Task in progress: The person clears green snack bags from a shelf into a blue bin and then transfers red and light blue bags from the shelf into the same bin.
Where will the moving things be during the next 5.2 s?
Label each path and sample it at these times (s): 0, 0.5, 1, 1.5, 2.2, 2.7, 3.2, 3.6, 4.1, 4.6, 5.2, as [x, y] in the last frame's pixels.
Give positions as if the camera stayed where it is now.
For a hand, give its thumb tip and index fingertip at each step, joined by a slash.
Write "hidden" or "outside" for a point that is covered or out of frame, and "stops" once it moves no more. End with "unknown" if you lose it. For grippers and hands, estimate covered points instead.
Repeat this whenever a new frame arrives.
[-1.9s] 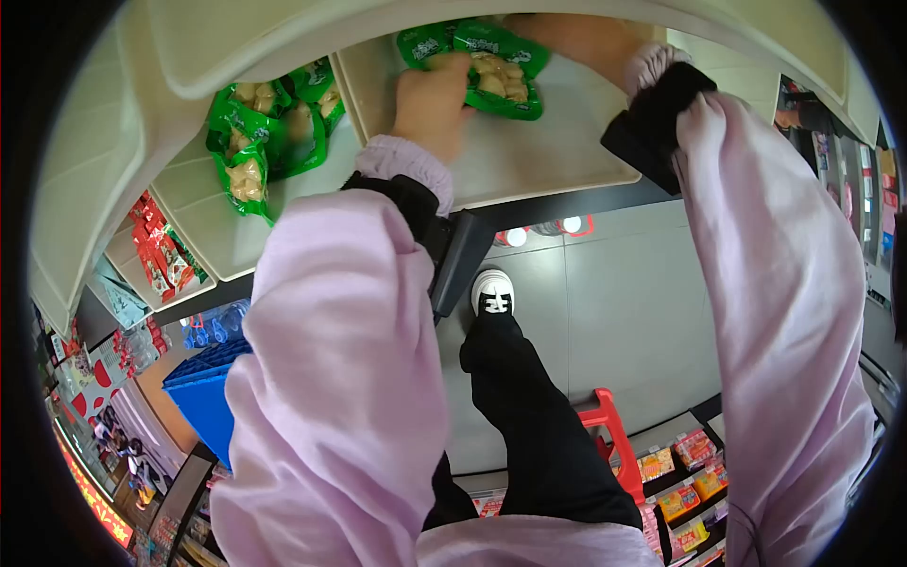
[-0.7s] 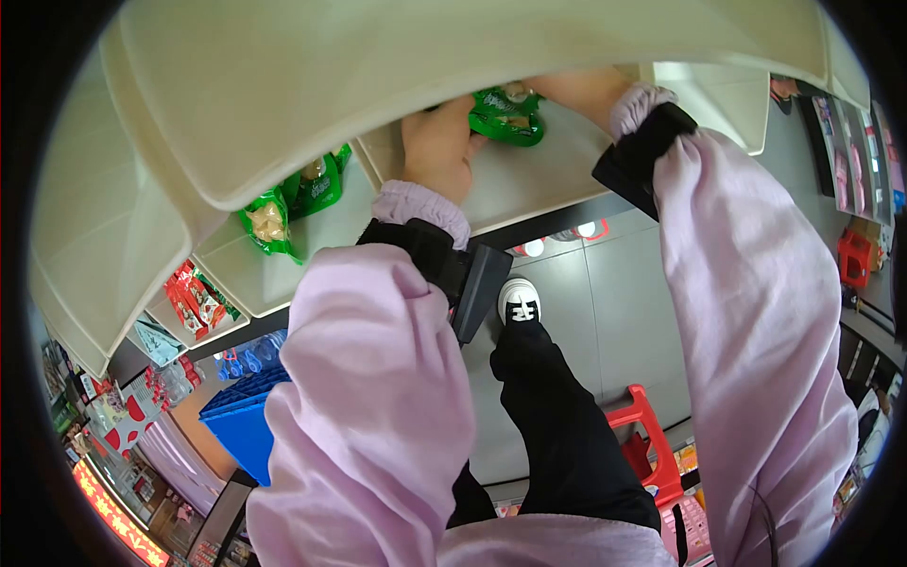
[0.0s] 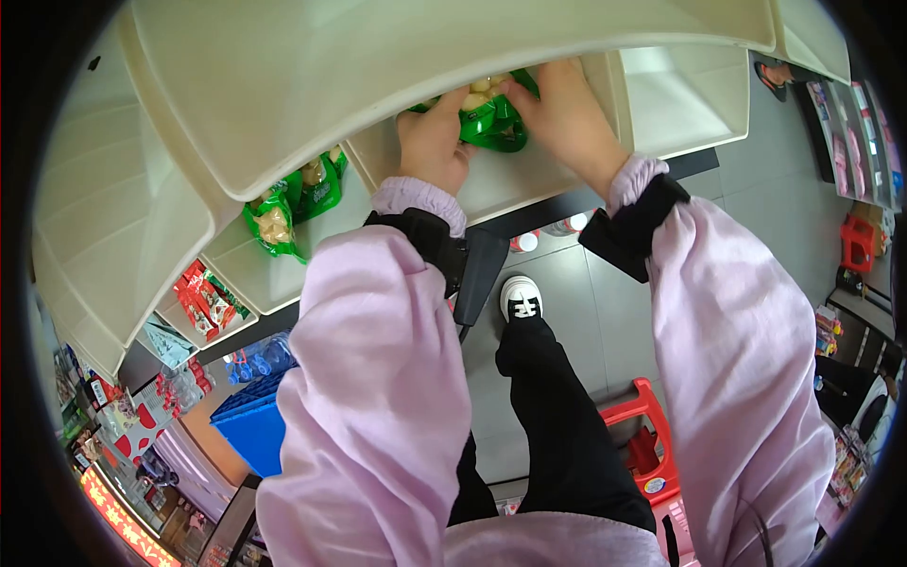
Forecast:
bunch of bright green snack bags: [489, 108] [493, 122] [512, 231] [323, 460] [313, 456] [320, 444] [327, 447] stops
bunch of bright green snack bags: [288, 207] [288, 207] [288, 207] [288, 207] [288, 207] [288, 207] [288, 207] [288, 207] [256, 222] stops
left hand: [460, 80]/[455, 77] [446, 85]/[450, 85] [510, 272]/[454, 216] [317, 472]/[312, 457] [312, 465]/[318, 456] [318, 452]/[326, 449] [297, 456]/[297, 450] [259, 416]/[256, 401] [258, 295]/[259, 257] [273, 260]/[271, 221] [270, 278]/[267, 236]
right hand: [514, 82]/[530, 51] [491, 65]/[496, 80] [577, 242]/[588, 190] [319, 464]/[328, 434] [304, 460]/[302, 438] [314, 453]/[315, 436] [291, 449]/[293, 443] [257, 409]/[257, 396] [258, 226]/[281, 193] [247, 223]/[254, 189] [257, 173]/[263, 165]

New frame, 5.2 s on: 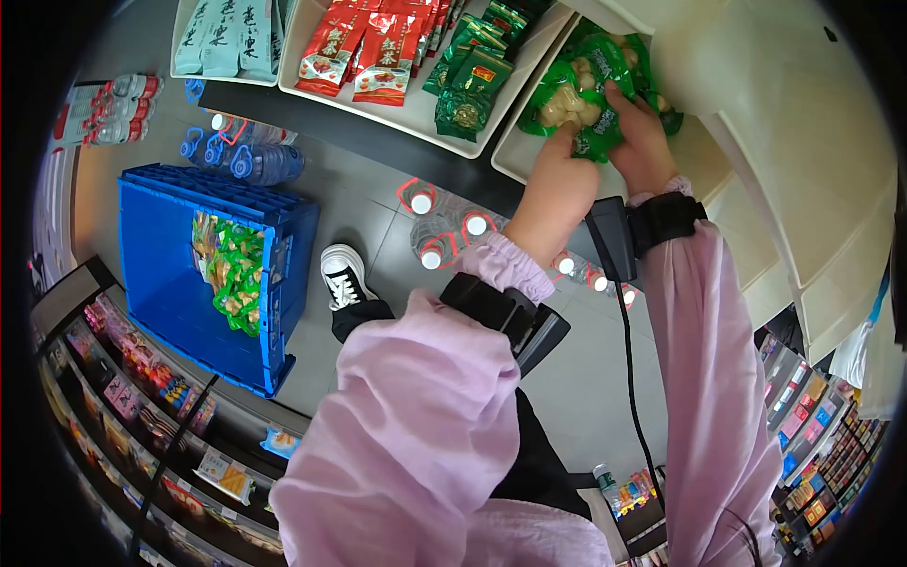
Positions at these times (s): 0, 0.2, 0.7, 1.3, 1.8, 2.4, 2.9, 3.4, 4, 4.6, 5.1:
bunch of bright green snack bags: [581, 102] [590, 111] [624, 166] [627, 233] [333, 356] [249, 323] [243, 279] [232, 265] [234, 271] [234, 271] hidden
left hand: [586, 171]/[580, 125] [579, 171]/[570, 123] [523, 195]/[532, 175] [585, 154]/[623, 161] [242, 359]/[289, 317] [204, 305]/[212, 293] [218, 275]/[218, 265] [215, 284]/[222, 283] [202, 302]/[219, 286] unknown
right hand: [614, 79]/[606, 73] [625, 91]/[619, 82] [660, 154]/[648, 139] [660, 250]/[651, 217] [338, 385]/[334, 367] [222, 305]/[235, 294] [221, 254]/[239, 241] [211, 260]/[227, 240] [254, 311]/[266, 294] outside unknown

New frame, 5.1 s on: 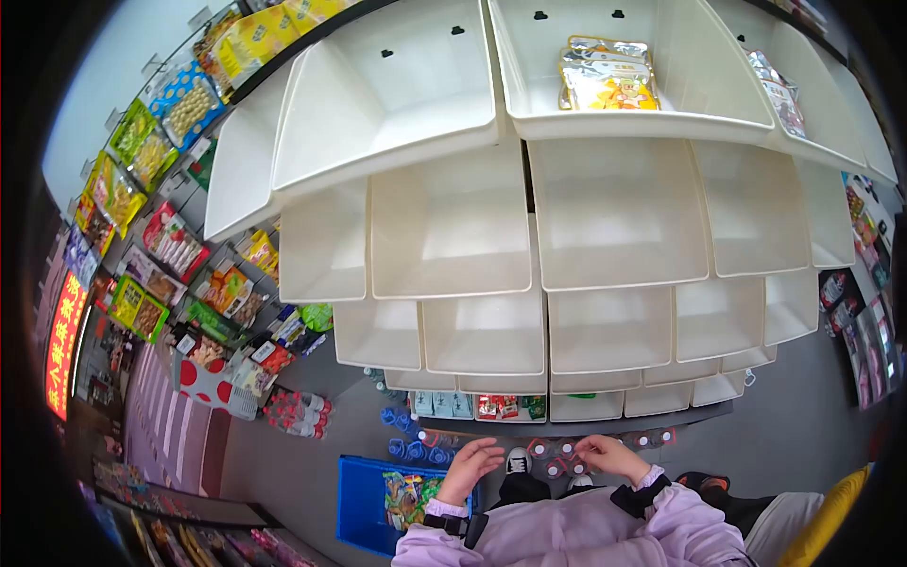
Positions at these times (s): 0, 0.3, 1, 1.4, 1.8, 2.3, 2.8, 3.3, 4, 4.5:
bunch of bright green snack bags: [582, 395] [582, 395] [582, 395] [582, 395] [582, 395] [582, 395] [582, 395] [582, 395] [584, 371] [587, 368]
left hand: [487, 451]/[494, 441] [476, 409]/[486, 403] [474, 393]/[485, 388] [482, 402]/[490, 398] [517, 416]/[525, 410] [594, 438]/[596, 435] [596, 462]/[599, 461] [585, 413]/[584, 410] [567, 377]/[567, 377] [581, 363]/[582, 367]
right hand: [582, 456]/[577, 451] [552, 425]/[553, 416] [513, 398]/[514, 388] [519, 398]/[519, 391] [556, 417]/[559, 408] [637, 453]/[638, 442] [631, 472]/[631, 466] [603, 422]/[604, 414] [590, 378]/[591, 384] [599, 365]/[598, 367]

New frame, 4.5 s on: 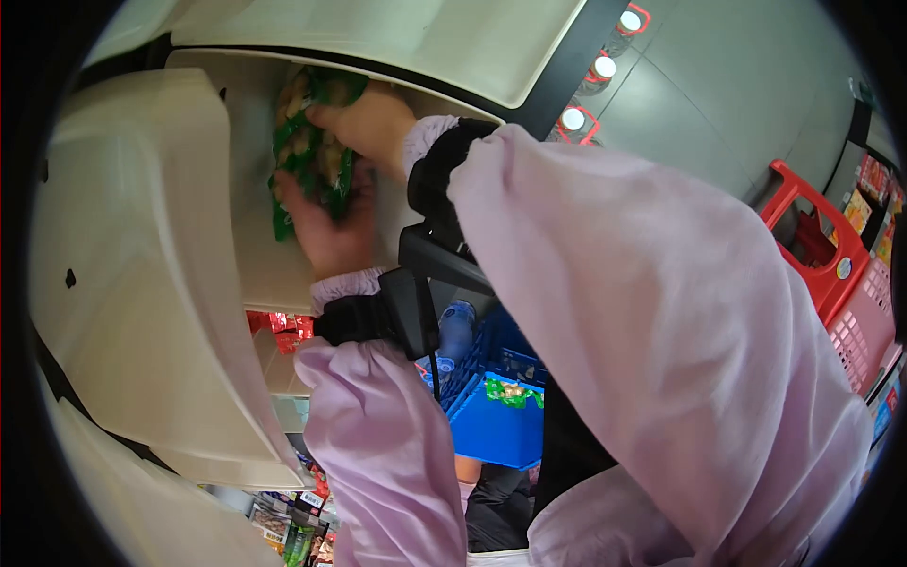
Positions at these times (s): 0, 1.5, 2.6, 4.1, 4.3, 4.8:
bunch of bright green snack bags: [313, 146] [310, 163] [509, 302] [499, 401] [502, 390] [505, 387]
left hand: [285, 171]/[311, 153] [302, 200]/[308, 183] [510, 359]/[489, 319] [497, 421]/[495, 414] [499, 408]/[500, 400] [495, 421]/[497, 409]
right hand: [307, 117]/[327, 105] [351, 149]/[359, 105] [591, 291]/[575, 224] [505, 405]/[503, 395] [508, 395]/[507, 389] [505, 413]/[508, 405]

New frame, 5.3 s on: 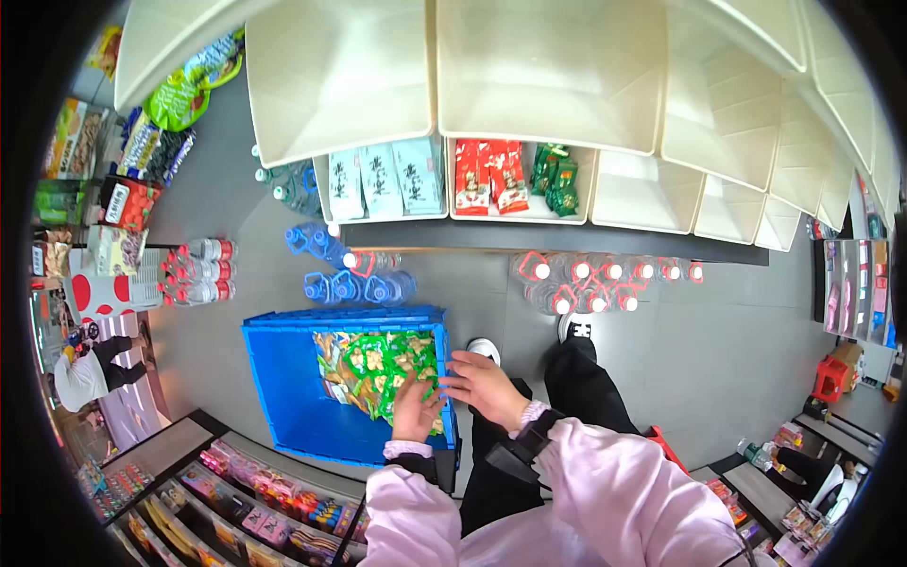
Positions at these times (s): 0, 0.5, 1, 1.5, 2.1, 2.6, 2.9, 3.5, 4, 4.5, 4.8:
bunch of small dark green packets: [557, 183] [557, 183] [549, 181] [548, 179] [556, 189] [459, 371] [412, 405] [425, 391] [425, 378] stops
left hand: [423, 384]/[415, 371] [518, 307]/[501, 286] [570, 200]/[549, 185] [565, 196]/[546, 182] [526, 216]/[512, 206] [414, 378]/[438, 349] [397, 406]/[403, 397] [409, 399]/[418, 396] [449, 294]/[439, 276] [546, 161]/[545, 157] [548, 165]/[544, 161]
right hand: [457, 364]/[452, 356] [580, 308]/[568, 289] [564, 165]/[550, 143] [554, 154]/[552, 154] [585, 178]/[582, 169] [472, 362]/[473, 354] [413, 392]/[414, 390] [421, 380]/[422, 375] [531, 221]/[526, 185] [546, 140]/[542, 125] [553, 135]/[551, 123]

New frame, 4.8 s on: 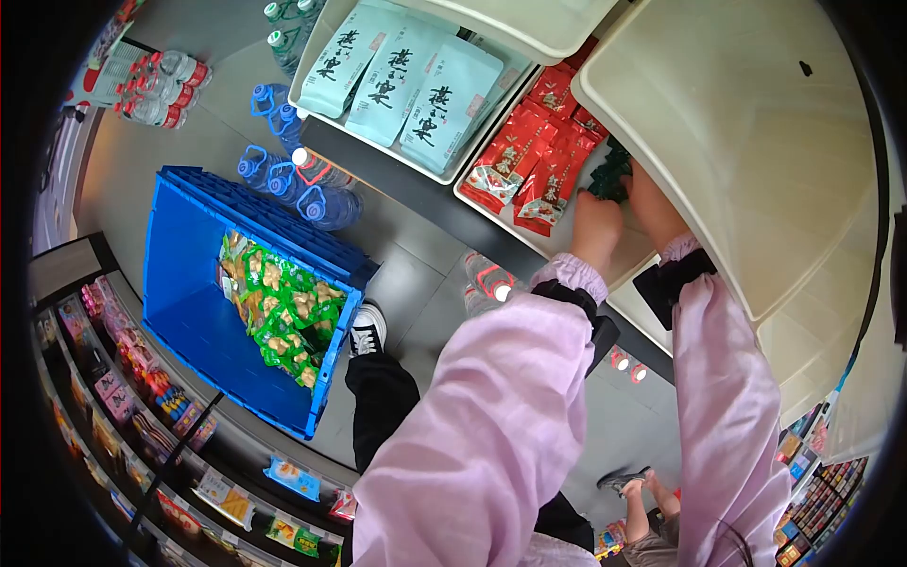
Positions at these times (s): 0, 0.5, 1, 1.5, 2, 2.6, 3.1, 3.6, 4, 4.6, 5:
bunch of small dark green packets: [609, 176] [608, 218] [339, 373] [289, 376] [301, 364] [311, 370] stops
bunch of small dark green packets: [626, 147] [626, 147] [626, 147] [626, 147] [626, 147] [626, 147] [626, 147] [632, 144] [630, 143] [626, 157] [618, 196]
left hand: [605, 206]/[600, 194] [583, 251]/[573, 218] [283, 359]/[328, 341] [275, 366]/[285, 362] [283, 365]/[295, 361] [298, 374]/[296, 357] [481, 324]/[473, 288] [613, 225]/[609, 209] [616, 204]/[618, 186] [630, 179]/[628, 161] [612, 203]/[619, 201]
right hand: [629, 175]/[636, 160] [637, 231]/[645, 222] [356, 378]/[361, 369] [293, 362]/[293, 362] [294, 368]/[298, 363] [356, 410]/[353, 400] [576, 333]/[585, 296] [659, 166]/[664, 129] [655, 149]/[659, 127] [651, 161]/[654, 146] [654, 215]/[657, 204]

